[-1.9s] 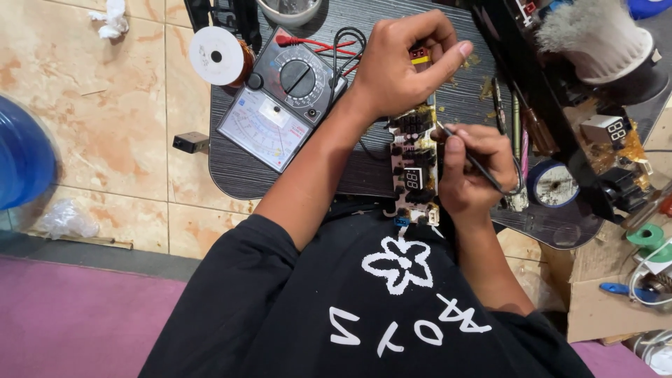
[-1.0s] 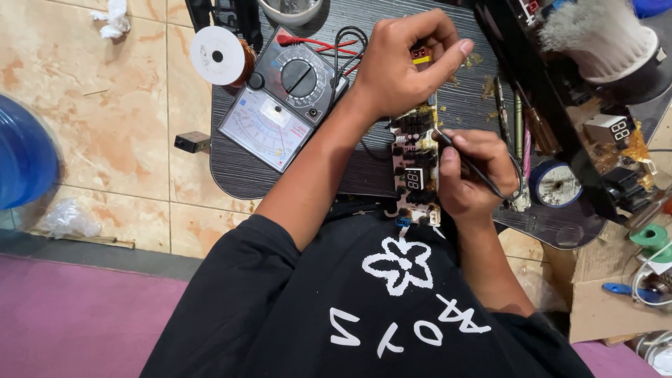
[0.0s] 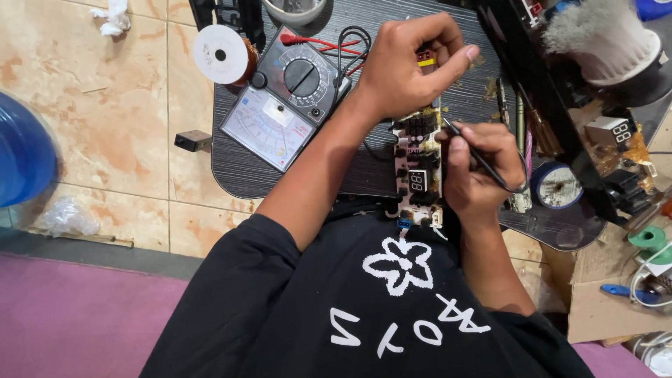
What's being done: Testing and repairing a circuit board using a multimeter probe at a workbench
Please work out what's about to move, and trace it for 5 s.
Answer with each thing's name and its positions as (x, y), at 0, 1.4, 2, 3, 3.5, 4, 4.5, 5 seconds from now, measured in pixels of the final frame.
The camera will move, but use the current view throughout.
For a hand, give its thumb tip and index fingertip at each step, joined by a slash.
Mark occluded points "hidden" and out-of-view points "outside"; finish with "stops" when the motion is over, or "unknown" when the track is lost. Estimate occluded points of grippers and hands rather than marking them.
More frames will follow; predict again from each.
black multimeter probe: (477, 155) (483, 143) (478, 138) (490, 138) stops
left hand: (475, 51)/(453, 62) (472, 56)/(448, 67) (472, 49)/(457, 63) (439, 64)/(442, 61) (437, 64)/(439, 61) (431, 66)/(433, 65) (433, 69)/(433, 67) (438, 71)/(430, 68)
right hand: (460, 138)/(465, 142) (459, 126)/(460, 124) (455, 124)/(456, 123) (466, 131)/(465, 129) (464, 131)/(470, 131) (463, 132)/(462, 132) stops

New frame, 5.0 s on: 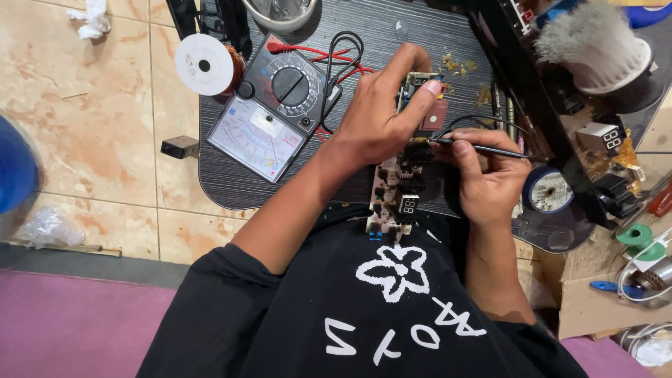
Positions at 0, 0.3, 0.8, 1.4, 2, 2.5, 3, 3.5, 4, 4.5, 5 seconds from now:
black multimeter probe: (480, 147) (477, 148) (474, 146) (469, 146) (477, 151) (474, 148) (467, 151) (476, 152) (469, 155) stops
right hand: (460, 141)/(457, 142) (455, 141)/(455, 141) (448, 138)/(447, 136) (443, 140)/(446, 138) (460, 145)/(458, 144) (452, 141)/(451, 141) (442, 145)/(440, 143) (458, 146)/(456, 145) (449, 147)/(446, 148) (442, 146)/(439, 147) (441, 149)/(440, 146)

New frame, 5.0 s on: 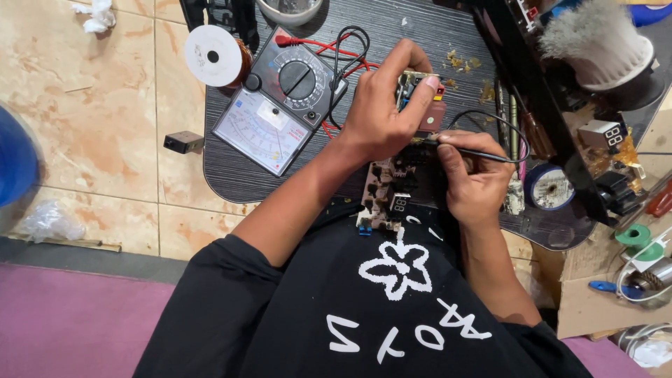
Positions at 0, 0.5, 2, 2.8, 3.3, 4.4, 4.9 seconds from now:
left hand: (432, 78)/(424, 81) (427, 76)/(423, 77) (410, 66)/(418, 80) (416, 71)/(423, 78) (417, 67)/(425, 78) stops
right hand: (444, 144)/(444, 141) (443, 140)/(443, 137) (439, 141)/(439, 139) (443, 143)/(440, 140) (450, 138)/(442, 144) (450, 137)/(436, 138) (463, 149)/(452, 145)

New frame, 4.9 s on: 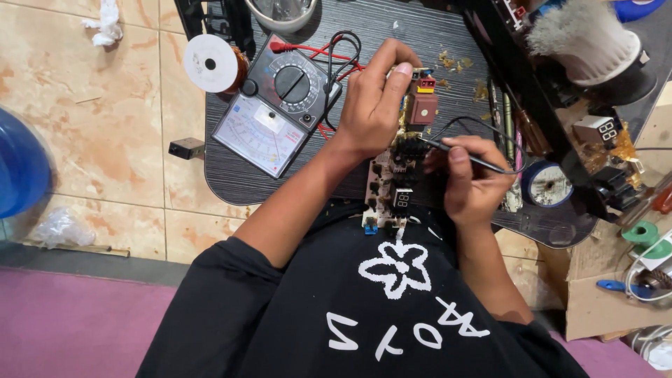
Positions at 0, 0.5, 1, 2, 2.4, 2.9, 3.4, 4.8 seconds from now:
black multimeter probe: (466, 156) (461, 159) (460, 149) (462, 140) (461, 137) (463, 137) (468, 156) (468, 156)
right hand: (455, 146)/(445, 143) (443, 146)/(437, 137) (445, 140)/(436, 136) (445, 131)/(434, 133) (444, 130)/(436, 133) (445, 130)/(436, 135) (457, 142)/(446, 142) (456, 142)/(444, 148)

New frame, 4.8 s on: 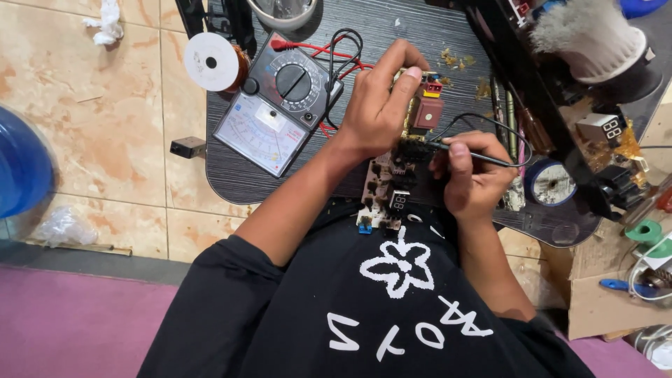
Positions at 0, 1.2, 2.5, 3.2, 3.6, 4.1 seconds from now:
black multimeter probe: (470, 154) (466, 144) (461, 144) (467, 154) (463, 151) (462, 145)
right hand: (459, 140)/(447, 146) (447, 131)/(442, 143) (447, 136)/(436, 136) (456, 140)/(443, 143) (447, 139)/(439, 141) (442, 134)/(434, 139)

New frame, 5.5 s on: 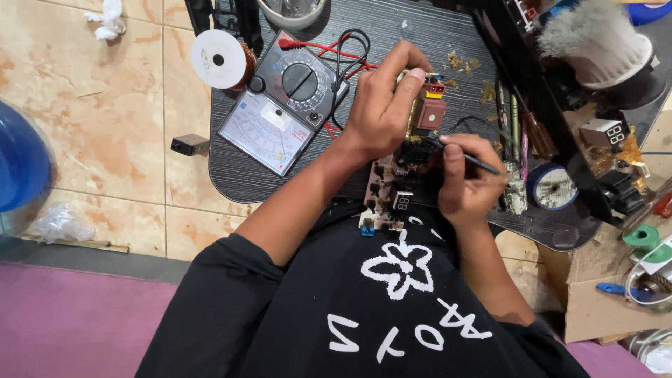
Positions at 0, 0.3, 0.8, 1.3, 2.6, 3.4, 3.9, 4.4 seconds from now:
black multimeter probe: (469, 158) (467, 156) (469, 158) (462, 178) (467, 156) (475, 169) (472, 161) (466, 162)
left hand: (417, 70)/(425, 79) (417, 69)/(422, 77) (418, 65)/(425, 77) (418, 68)/(424, 76) (422, 73)/(425, 80) (419, 67)/(430, 74) (411, 45)/(409, 69) (415, 43)/(407, 70)

